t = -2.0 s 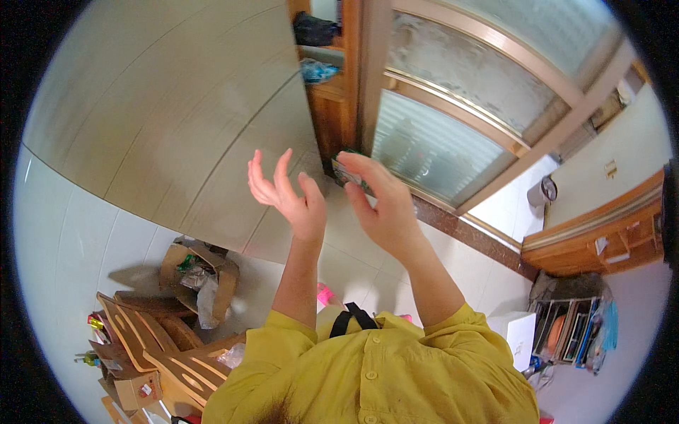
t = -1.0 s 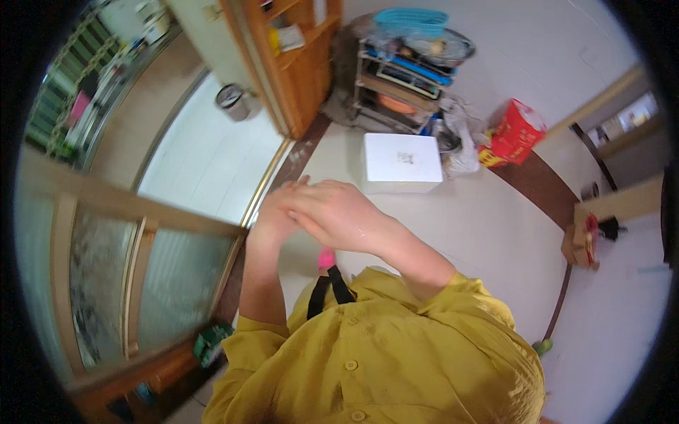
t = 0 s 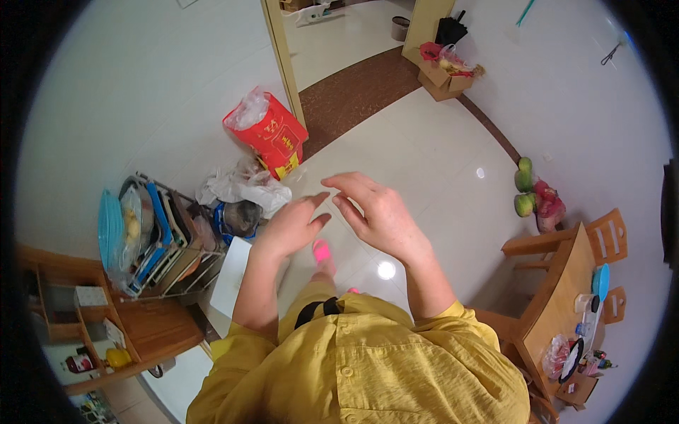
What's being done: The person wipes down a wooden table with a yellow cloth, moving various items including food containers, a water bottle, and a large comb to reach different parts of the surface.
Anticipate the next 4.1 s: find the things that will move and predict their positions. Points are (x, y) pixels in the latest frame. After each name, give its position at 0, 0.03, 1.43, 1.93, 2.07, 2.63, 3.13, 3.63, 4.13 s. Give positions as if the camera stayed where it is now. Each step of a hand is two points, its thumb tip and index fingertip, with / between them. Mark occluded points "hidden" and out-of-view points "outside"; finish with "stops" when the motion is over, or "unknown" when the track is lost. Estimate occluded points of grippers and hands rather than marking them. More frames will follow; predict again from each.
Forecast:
left hand: (325, 217)/(325, 199) (324, 205)/(324, 188) (193, 6)/(164, 4) (201, 5)/outside outside outside (302, 11)/(292, 12) (260, 12)/(251, 14) (229, 15)/(222, 19)
right hand: (340, 201)/(332, 185) (338, 190)/(330, 174) (259, 19)/(250, 18) (252, 23)/(242, 20) (259, 15)/(249, 12) outside (320, 2)/(315, 4) outside outside

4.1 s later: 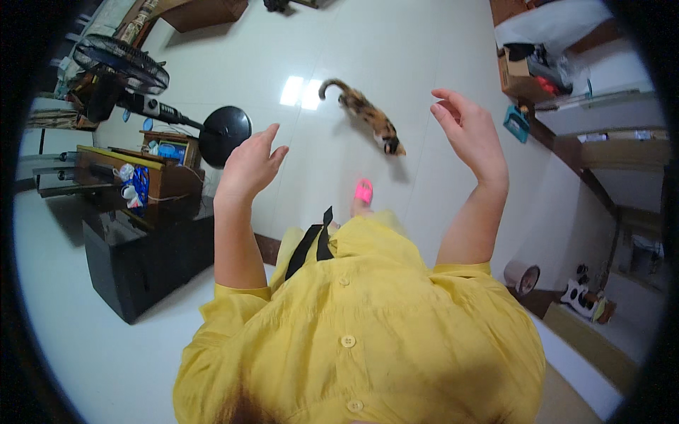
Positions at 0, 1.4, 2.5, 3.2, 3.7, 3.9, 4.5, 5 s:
left hand: (284, 149)/(274, 126) outside outside (175, 4)/outside (174, 9)/(181, 2) (173, 10)/(181, 3) (173, 10)/(180, 4) (183, 1)/(182, 2)
right hand: (439, 105)/(440, 93) outside (211, 5)/outside outside outside (184, 9)/(190, 3) (184, 11)/(189, 4) outside

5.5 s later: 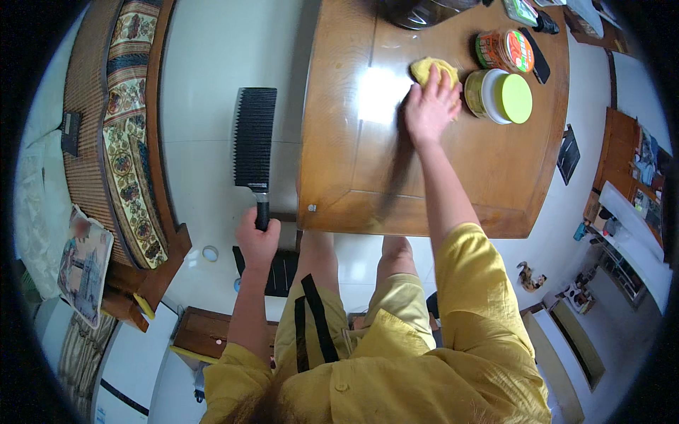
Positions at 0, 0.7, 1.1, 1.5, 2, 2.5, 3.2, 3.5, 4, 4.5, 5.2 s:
yellow cloth: (434, 74) (389, 62) (417, 142) (339, 217) (520, 204) (504, 206) (417, 131) (413, 136) (422, 84) (379, 205) (370, 189)
large black comb: (257, 154) (250, 137) (261, 133) (340, 144) (462, 172) (483, 174) (482, 186) stops
jar with lime green lid: (499, 96) (499, 96) (499, 96) (499, 96) (499, 96) (499, 96) (499, 96) (499, 96) (499, 96) (499, 96) (516, 217)
left hand: (270, 220)/(264, 218) (256, 207)/(249, 203) (255, 205)/(249, 202) (289, 201)/(285, 194) (396, 195)/(395, 185) (422, 195)/(432, 178) (266, 145)/(274, 117) (259, 130)/(270, 107) (280, 65)/(295, 56) (460, 97)/(505, 85) (492, 212)/(527, 203)
right hand: (409, 89)/(426, 68) (379, 95)/(389, 74) (412, 162)/(419, 140) (355, 234)/(338, 218) (506, 209)/(522, 203) (501, 215)/(507, 210) (379, 141)/(411, 122) (373, 147)/(404, 130) (384, 95)/(410, 82) (358, 215)/(373, 209) (360, 201)/(368, 198)

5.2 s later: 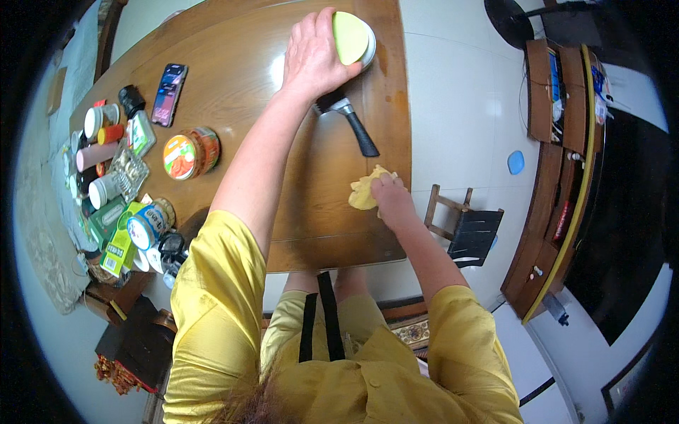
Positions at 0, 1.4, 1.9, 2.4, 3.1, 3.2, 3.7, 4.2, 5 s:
yellow cloth: (370, 188) (253, 74) (229, 78) (262, 87) (338, 197) (358, 197) (363, 194) (368, 190) (325, 208)
orange food jar: (191, 154) (172, 166) (173, 164) (174, 165) (238, 121) (261, 113) (264, 106) stops
dark sports water bottle: (178, 250) (178, 250) (178, 250) (178, 250) (178, 250) (178, 250) (178, 250) (198, 242) (261, 174)
left hand: (360, 64)/(329, 11) (190, 185)/(165, 147) (188, 184)/(165, 146) (187, 181)/(164, 145) (259, 132)/(220, 91) (283, 120)/(238, 76) (278, 249)/(262, 240) (228, 247)/(198, 228) (213, 213)/(192, 199)
right hand: (382, 197)/(379, 189) (256, 100)/(252, 82) (232, 108)/(230, 93) (272, 114)/(256, 99) (347, 211)/(331, 193) (362, 214)/(350, 193) (371, 209)/(359, 188) (374, 206)/(364, 183) (334, 227)/(324, 198)

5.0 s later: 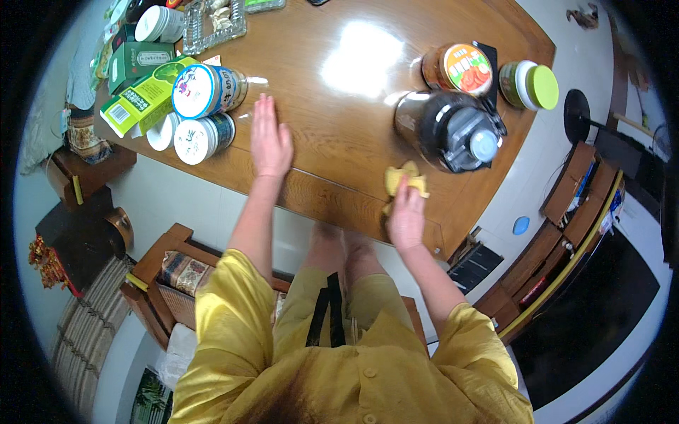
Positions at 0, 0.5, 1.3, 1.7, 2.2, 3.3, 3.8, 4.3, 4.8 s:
yellow cloth: (404, 183) (352, 24) (299, 30) (386, 42) (365, 24) (410, 42) (416, 48) (346, 168) (364, 139)
right hand: (400, 205)/(411, 174) (343, 49)/(344, 22) (309, 47)/(295, 25) (384, 61)/(392, 37) (359, 45)/(358, 20) (401, 60)/(414, 35) (406, 58)/(428, 49) (351, 190)/(351, 158) (358, 164)/(373, 126)

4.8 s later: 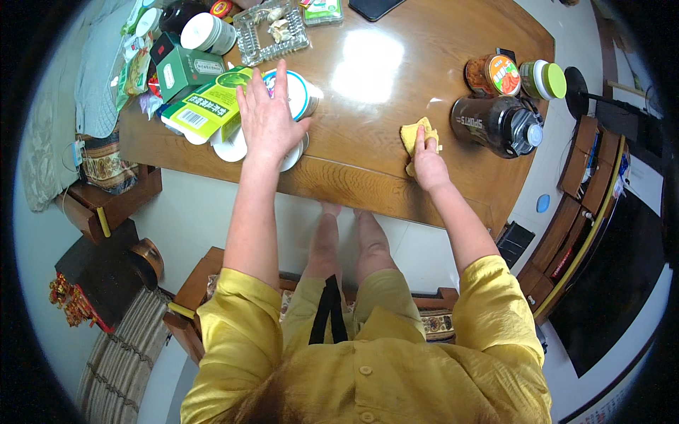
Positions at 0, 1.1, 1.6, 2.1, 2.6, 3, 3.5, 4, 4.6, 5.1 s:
yellow cloth: (418, 139) (414, 138) (417, 139) (415, 142) (423, 138) (344, 89) (351, 81) (348, 76) (376, 41) (298, 155)
white jar with handwritten lid: (292, 152) (292, 152) (296, 137) (422, 88) stops
left hand: (299, 105)/(278, 56) (321, 111)/(309, 82) (309, 147)/(273, 119) (427, 109)/(413, 65) (259, 152)/(239, 185) (278, 147)/(244, 182) unknown
right hand: (415, 161)/(424, 127) (416, 162)/(418, 130) (415, 156)/(417, 128) (412, 159)/(416, 129) (419, 163)/(432, 125) (344, 102)/(348, 71) (353, 97)/(353, 67) (355, 91)/(346, 64) (370, 56)/(378, 35) (308, 157)/(306, 131)

